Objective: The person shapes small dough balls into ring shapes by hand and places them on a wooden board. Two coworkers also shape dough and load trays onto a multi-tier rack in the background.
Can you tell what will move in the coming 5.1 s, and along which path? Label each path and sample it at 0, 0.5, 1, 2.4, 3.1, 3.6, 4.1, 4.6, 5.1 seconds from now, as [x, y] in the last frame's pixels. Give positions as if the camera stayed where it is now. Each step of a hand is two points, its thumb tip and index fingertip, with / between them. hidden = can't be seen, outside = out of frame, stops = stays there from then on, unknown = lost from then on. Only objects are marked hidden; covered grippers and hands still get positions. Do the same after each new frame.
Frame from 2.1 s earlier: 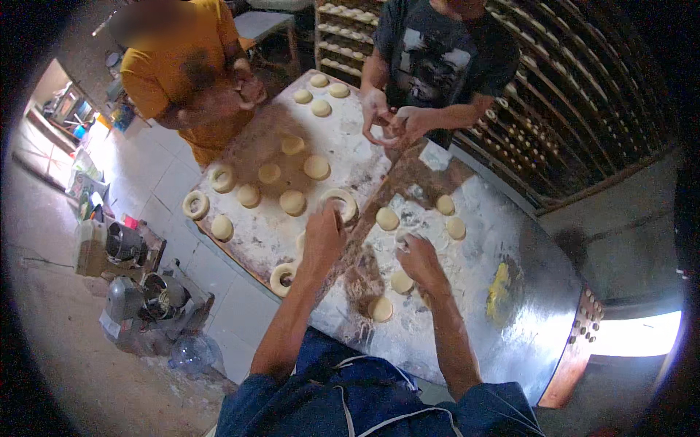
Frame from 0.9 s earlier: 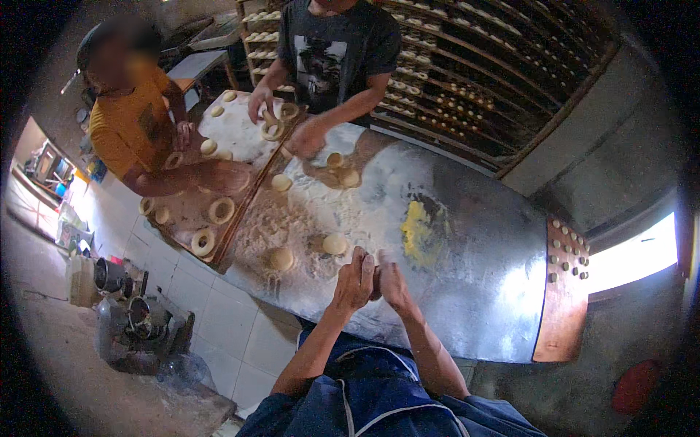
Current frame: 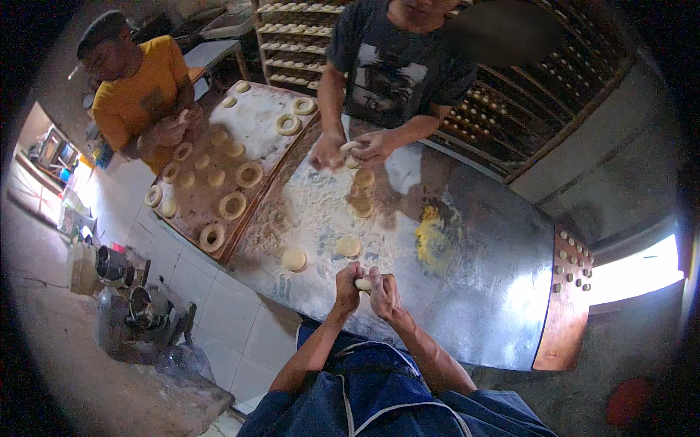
pale dough piece: [364, 284] [313, 254] [270, 148] stops
pale dough piece: [348, 247] [348, 247] hidden [350, 238] [396, 284] [384, 292] [331, 277] [234, 248] [202, 225]
left hand: [344, 263]/[355, 275] [300, 231]/[304, 247] [253, 138]/[256, 142] [343, 236]/[344, 230] [389, 268]/[387, 270] [368, 274]/[376, 284] [316, 258]/[320, 271] [211, 231]/[222, 243] [195, 221]/[191, 222]
right hand: [372, 273]/[366, 284] [311, 237]/[318, 260] [272, 150]/[284, 141] [352, 240]/[364, 228] [411, 268]/[398, 270] [390, 292]/[395, 273] [340, 256]/[333, 281] [228, 245]/[228, 242] [259, 224]/[262, 206]

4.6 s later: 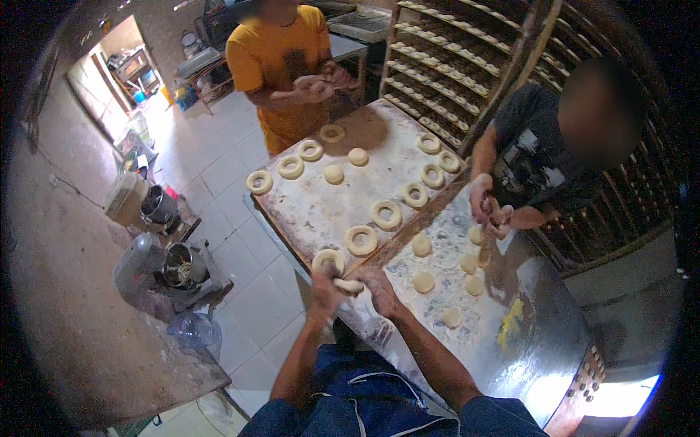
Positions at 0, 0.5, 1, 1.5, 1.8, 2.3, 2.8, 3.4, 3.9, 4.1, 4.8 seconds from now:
pale dough piece: [349, 285] [305, 238] stops
pale dough piece: [451, 317] [451, 317] [449, 316] [416, 290] [432, 308] [466, 343] [471, 376] [453, 355] [397, 299] [352, 231] [334, 213]
left hand: [328, 259]/[335, 274] [301, 232]/[294, 231] [398, 320]/[409, 308] [408, 299]/[407, 291] [430, 310]/[433, 305] [463, 337]/[465, 332] [473, 355]/[468, 363] [456, 341]/[446, 344] [386, 275]/[382, 285] [328, 210]/[332, 222] [393, 303]/[390, 290]
right hand: [352, 285]/[347, 279] [380, 268]/[389, 252] [452, 314]/[472, 305] [416, 295]/[428, 291] [430, 315]/[447, 306] [483, 338]/[471, 338] [491, 361]/[470, 369] [462, 349]/[448, 349] [406, 285]/[389, 301] [358, 233]/[361, 228] [409, 313]/[417, 303]

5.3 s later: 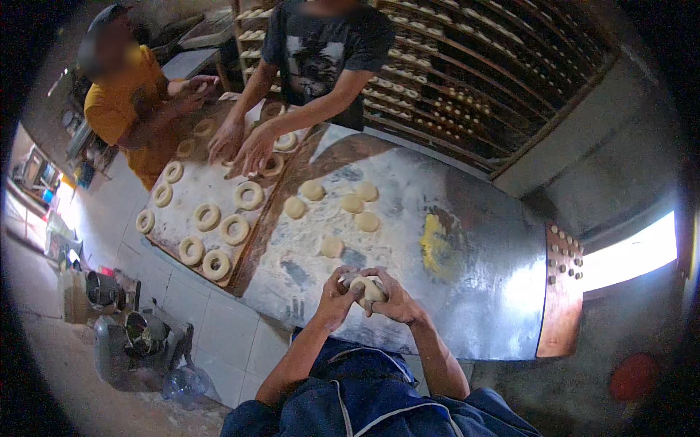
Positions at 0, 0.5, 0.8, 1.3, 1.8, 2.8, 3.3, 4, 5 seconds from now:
pale dough piece: [367, 291] [406, 309] [403, 309] [375, 296] [268, 248] [221, 186] stops
pale dough piece: [331, 247] [331, 247] [331, 247] [331, 247] [331, 247] [336, 248] [369, 264] [397, 300] [227, 257]
left hand: [362, 289]/[359, 271] [400, 290]/[394, 289] [397, 288]/[395, 295] [363, 278]/[366, 284] [245, 230]/[256, 240] [251, 194]/[244, 188] [364, 267]/[365, 260] [390, 288]/[388, 284] [208, 248]/[219, 249]
right hand: [368, 300]/[367, 274] [418, 290]/[404, 298] [408, 291]/[397, 304] [378, 282]/[369, 290] [265, 233]/[267, 251] [345, 255]/[354, 242] [370, 271]/[379, 249] [407, 286]/[394, 292] [228, 246]/[228, 252]

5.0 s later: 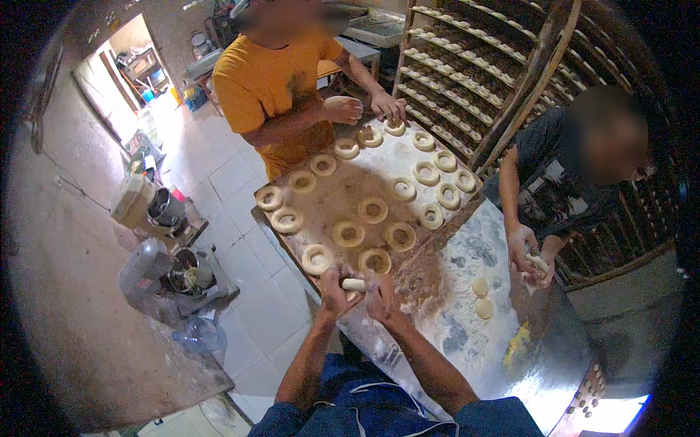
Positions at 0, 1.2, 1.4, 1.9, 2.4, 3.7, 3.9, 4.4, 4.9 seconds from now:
pale dough piece: [354, 284] [326, 203] stops
pale dough piece: [485, 308] [456, 289] [452, 303] [474, 356] [474, 373] [419, 321] [403, 292] [375, 240] [357, 181]
left hand: [336, 265]/[346, 270] [360, 278]/[360, 272] [407, 307]/[406, 302] [474, 362]/[474, 354] [473, 386]/[480, 370] [414, 298]/[411, 309] [391, 263]/[392, 278] [366, 217]/[366, 229] [312, 200]/[307, 192]
right hand: [364, 277]/[355, 278] [452, 293]/[467, 286] [446, 308]/[458, 297] [472, 364]/[488, 348] [486, 365]/[474, 366] [427, 307]/[416, 319] [414, 283]/[399, 292] [383, 229]/[378, 242] [371, 214]/[389, 192]

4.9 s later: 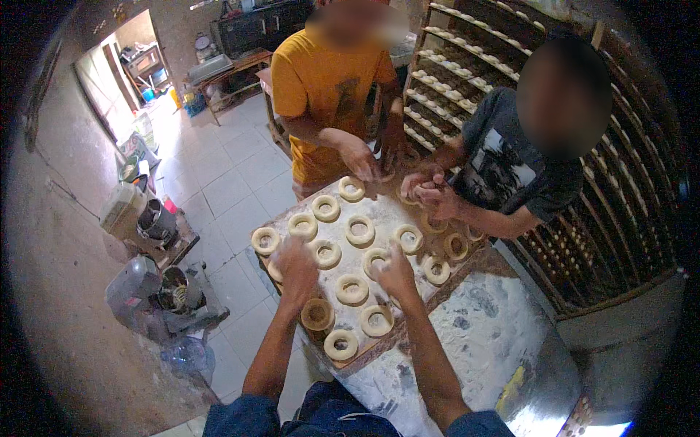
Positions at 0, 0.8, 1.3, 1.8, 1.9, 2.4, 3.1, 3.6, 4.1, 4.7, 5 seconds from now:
pale dough piece: hidden hidden hidden hidden hidden [367, 328] [412, 370] [456, 401] [463, 420] [449, 419] [438, 417]
pale dough piece: hidden hidden hidden hidden hidden [338, 341] [375, 374] [415, 378] stops
left hand: [309, 250]/[304, 241] [307, 304]/[301, 291] [305, 314]/[299, 302] [310, 378]/[306, 368] [307, 389]/[304, 380] [322, 367]/[320, 358] [380, 377]/[377, 362] [453, 401]/[452, 393] [459, 421]/[460, 410] [437, 396]/[444, 405] [435, 399]/[435, 399]
right hand: [372, 268]/[392, 242] [408, 372]/[411, 358] [420, 393]/[424, 382] [438, 420]/[439, 413] [429, 419]/[431, 412] [352, 404]/[345, 393] [401, 372]/[405, 366] [450, 404]/[468, 392] [474, 405]/[458, 404] [466, 413]/[447, 411] [454, 409]/[433, 413]

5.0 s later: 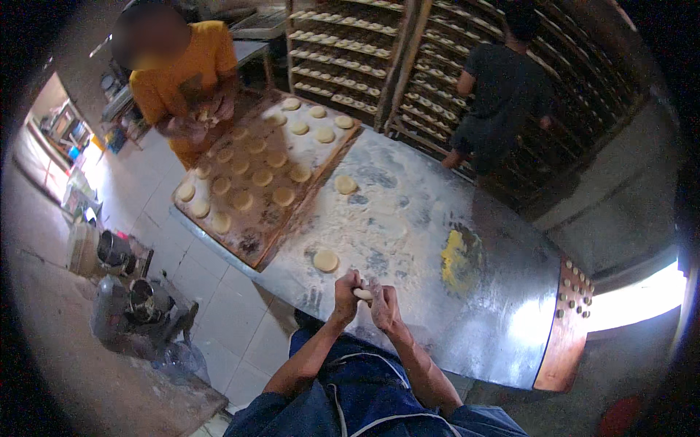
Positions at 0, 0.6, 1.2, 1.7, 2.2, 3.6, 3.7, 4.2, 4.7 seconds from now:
pale dough piece: [364, 294] [287, 266] [252, 244] stops
pale dough piece: [283, 196] [283, 196] [283, 196] [273, 206] [360, 236] [409, 302] [399, 301] [360, 287] [295, 263]
pale dough piece: [221, 222] [221, 222] [221, 222] [226, 228] [329, 230] [345, 232] stops
left hand: [355, 276]/[358, 279] [279, 247]/[285, 260] [247, 238]/[243, 237] [233, 230]/[223, 223] [332, 232]/[323, 218] [395, 280]/[396, 293] [392, 280]/[390, 292] [354, 272]/[357, 277] [283, 248]/[291, 257]
right hand: [378, 281]/[365, 297] [297, 256]/[300, 270] [286, 222]/[295, 205] [281, 212]/[285, 205] [364, 241]/[373, 236] [411, 289]/[397, 302] [401, 292]/[395, 299] [364, 280]/[360, 291] [303, 255]/[298, 264]

